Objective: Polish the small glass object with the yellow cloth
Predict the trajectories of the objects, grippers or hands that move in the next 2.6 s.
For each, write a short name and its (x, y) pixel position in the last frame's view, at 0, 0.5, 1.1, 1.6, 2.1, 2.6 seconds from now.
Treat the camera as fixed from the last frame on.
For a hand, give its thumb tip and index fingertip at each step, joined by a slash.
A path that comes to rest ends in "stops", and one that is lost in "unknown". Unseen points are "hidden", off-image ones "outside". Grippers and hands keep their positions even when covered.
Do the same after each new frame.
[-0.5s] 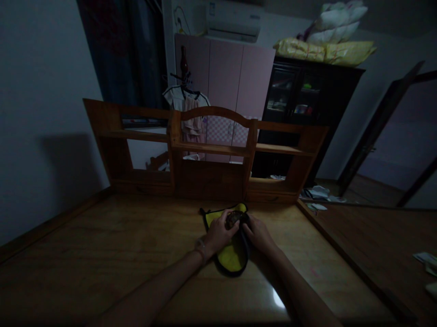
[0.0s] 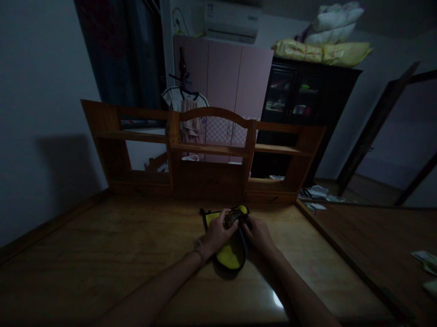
right hand: (244, 223)/(243, 224) (243, 224)/(240, 216) (244, 225)/(241, 214) (244, 224)/(245, 225) (246, 226)/(243, 216) (244, 226)/(245, 227)

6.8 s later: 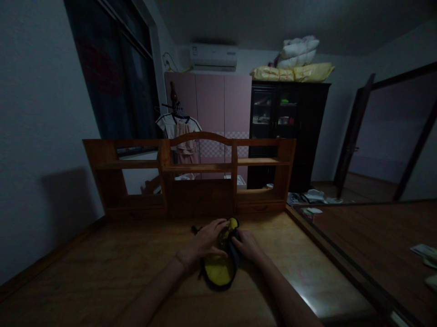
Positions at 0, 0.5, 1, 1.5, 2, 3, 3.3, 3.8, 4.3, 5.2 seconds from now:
right hand: (234, 238)/(234, 236) (233, 238)/(231, 229) (233, 238)/(231, 230) (231, 239)/(231, 230) (231, 240)/(230, 232) (233, 237)/(232, 236) (232, 239)/(231, 232) (232, 238)/(229, 228) (232, 238)/(232, 233) (232, 238)/(232, 235)

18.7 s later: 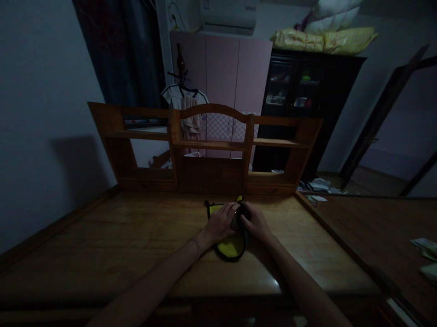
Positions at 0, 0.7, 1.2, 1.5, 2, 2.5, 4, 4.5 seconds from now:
left hand: (241, 230)/(241, 207) (231, 224)/(241, 204) (230, 219)/(241, 207) (234, 218)/(245, 207) (236, 226)/(243, 205) (232, 227)/(242, 205) (233, 228)/(243, 207) (233, 223)/(245, 208)

